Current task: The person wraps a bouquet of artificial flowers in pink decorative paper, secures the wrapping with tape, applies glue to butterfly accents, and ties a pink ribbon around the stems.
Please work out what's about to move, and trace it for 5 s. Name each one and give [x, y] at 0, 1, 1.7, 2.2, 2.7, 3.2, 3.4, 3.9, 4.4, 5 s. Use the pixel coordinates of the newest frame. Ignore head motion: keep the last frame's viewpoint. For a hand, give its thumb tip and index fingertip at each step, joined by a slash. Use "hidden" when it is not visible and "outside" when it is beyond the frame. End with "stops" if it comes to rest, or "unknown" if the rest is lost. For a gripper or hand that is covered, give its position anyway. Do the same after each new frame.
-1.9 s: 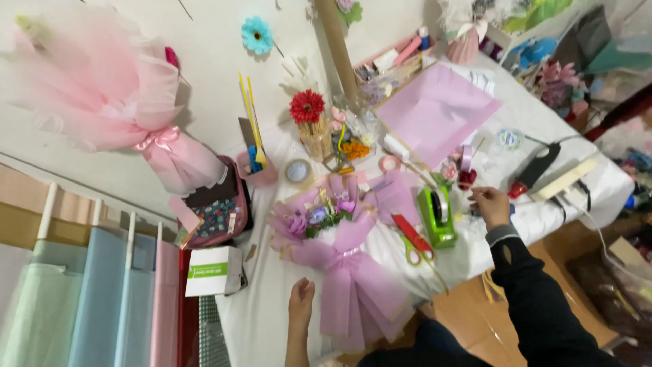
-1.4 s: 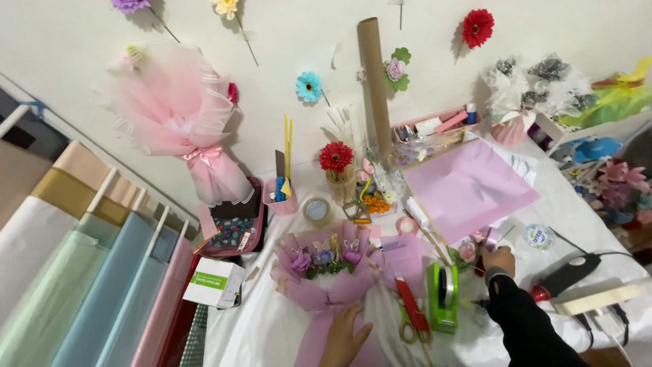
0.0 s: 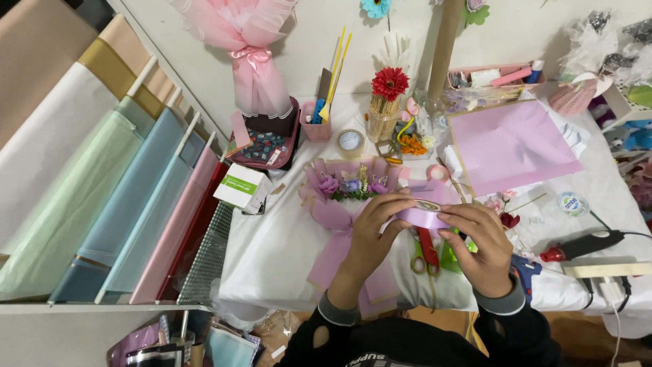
roll of lilac satin ribbon: [424, 214] [377, 264] [370, 274] [396, 270] [387, 277] [382, 275] [385, 274] [386, 272] [388, 271] [378, 265]
left hand: [411, 221]/[414, 202] [401, 272]/[394, 252] [383, 294]/[381, 275] [409, 297]/[411, 265] [402, 304]/[410, 274] [396, 296]/[403, 274] [398, 298]/[406, 270] [400, 293]/[397, 263] [401, 292]/[399, 261] [400, 284]/[393, 257]
right hand: [436, 229]/[441, 216] [402, 265]/[400, 261] [381, 276]/[379, 272] [412, 274]/[406, 269] [405, 285]/[401, 284] [402, 286]/[398, 284] [406, 283]/[402, 282] [406, 271]/[400, 266] [412, 268]/[408, 269] [400, 274]/[392, 265]

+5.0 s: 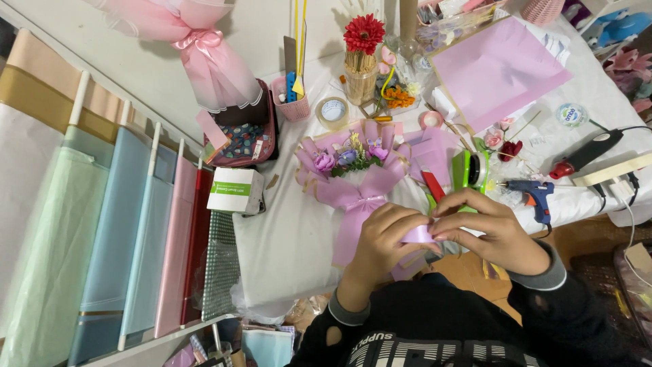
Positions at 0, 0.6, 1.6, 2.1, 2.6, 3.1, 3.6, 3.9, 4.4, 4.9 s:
roll of lilac satin ribbon: [419, 236] [423, 242] [425, 241] [421, 241] [415, 237] [413, 243] [416, 249] [418, 250] [411, 246] [412, 242]
left hand: [443, 248]/[428, 223] [446, 261]/[433, 233] [445, 265]/[435, 232] [440, 260]/[426, 233] [429, 254]/[420, 223] [432, 261]/[420, 233] [434, 271]/[424, 237] [438, 275]/[423, 242] [432, 266]/[415, 237] [429, 263]/[419, 227]
right hand: [441, 237]/[431, 231] [447, 245]/[437, 243] [449, 246]/[441, 245] [436, 235]/[431, 237] [438, 227]/[432, 207] [432, 241]/[425, 241] [444, 250]/[429, 250] [441, 257]/[433, 247] [431, 244]/[423, 242] [436, 233]/[431, 236]

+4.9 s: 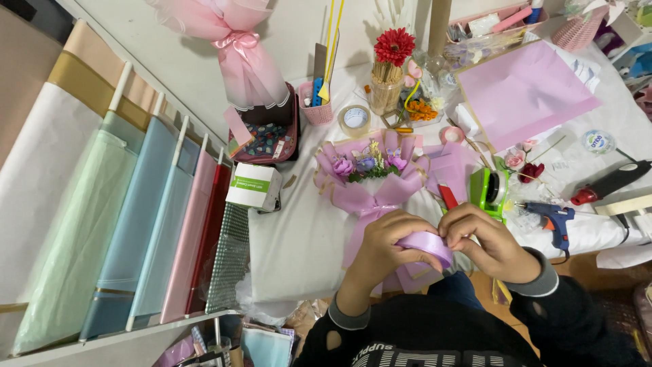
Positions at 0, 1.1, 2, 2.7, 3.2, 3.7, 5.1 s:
roll of lilac satin ribbon: [427, 248] [420, 250] [431, 256] [439, 258] stops
left hand: [443, 270]/[436, 233] [439, 274]/[428, 242] [448, 275]/[435, 244] [459, 281]/[446, 250] [456, 274]/[444, 246] [455, 267]/[441, 235] [457, 273]/[445, 247]
right hand: [452, 241]/[446, 244] [447, 255]/[434, 252] [452, 247]/[445, 249] [466, 252]/[453, 256] [459, 254]/[450, 252] [454, 239]/[449, 243] [465, 255]/[456, 249]

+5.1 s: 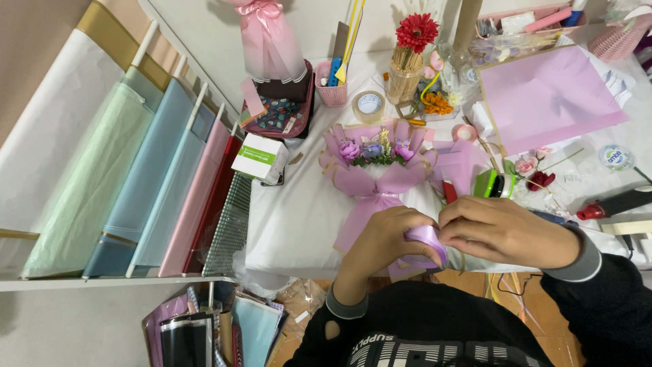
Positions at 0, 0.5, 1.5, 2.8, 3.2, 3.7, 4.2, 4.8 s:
roll of lilac satin ribbon: [425, 243] [424, 243] [425, 248] [425, 243] [419, 240] [411, 234] [410, 232] [410, 217]
left hand: [441, 262]/[434, 236] [438, 260]/[434, 235] [438, 269]/[438, 237] [440, 263]/[436, 229] [436, 257]/[427, 233] [425, 245]/[417, 222] [425, 245]/[418, 220] [412, 223]/[406, 201]
right hand: [451, 245]/[443, 238] [450, 245]/[438, 238] [445, 253]/[436, 244] [446, 240]/[440, 237] [440, 233]/[434, 235] [451, 226]/[446, 209] [429, 227]/[427, 226] [468, 222]/[463, 221]

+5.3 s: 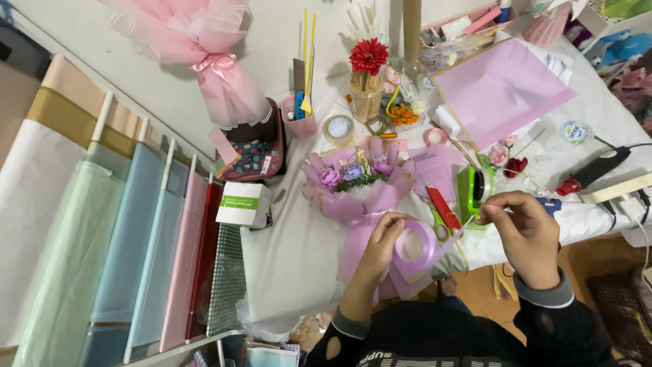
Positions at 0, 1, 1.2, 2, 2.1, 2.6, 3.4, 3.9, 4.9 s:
roll of lilac satin ribbon: [415, 246] [512, 253] [525, 250] [549, 252] [546, 251] [527, 249] [460, 245] [496, 245] [467, 255]
left hand: [401, 222]/[410, 221] [515, 217]/[518, 219] [527, 216]/[529, 219] [554, 216]/[560, 221] [558, 222]/[557, 220] [549, 236]/[536, 237] [466, 231]/[460, 234] [507, 232]/[497, 233] [481, 243]/[476, 243]
right hand: [489, 207]/[493, 207] [533, 220]/[529, 223] [548, 222]/[545, 223] [582, 192]/[586, 192] [574, 196]/[579, 195] [556, 191]/[557, 192] [541, 184]/[542, 179] [487, 216]/[488, 221] [475, 217]/[476, 218]

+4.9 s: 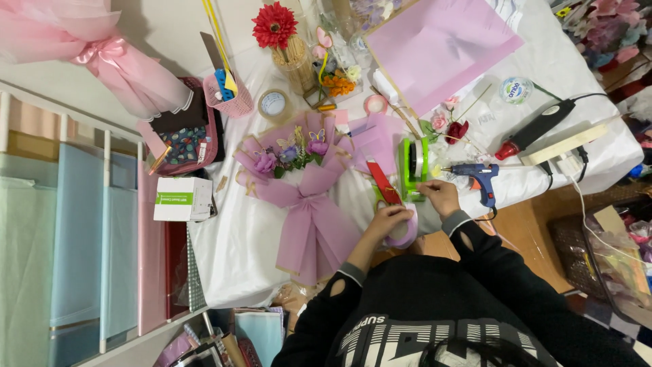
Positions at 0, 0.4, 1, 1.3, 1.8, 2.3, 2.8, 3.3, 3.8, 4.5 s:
roll of lilac satin ribbon: [402, 226] [408, 217] [412, 223] [412, 225] [412, 226] [409, 223] [409, 218] [411, 216] [409, 216] [405, 216]
left hand: [415, 213]/[412, 212] [416, 200]/[413, 198] [424, 202]/[424, 200] [423, 202]/[424, 202] [419, 201]/[423, 203] [421, 218]/[418, 209] [420, 213]/[417, 205] [425, 213]/[418, 206] [421, 211]/[417, 203] [417, 208]/[415, 201]
right hand: [414, 184]/[417, 185] [425, 195]/[424, 196] [419, 203]/[429, 195] [419, 203]/[427, 198] [420, 204]/[424, 199] [418, 204]/[428, 199] [422, 201]/[435, 197] [422, 202]/[434, 198] [431, 192]/[441, 189] [432, 183]/[441, 184]

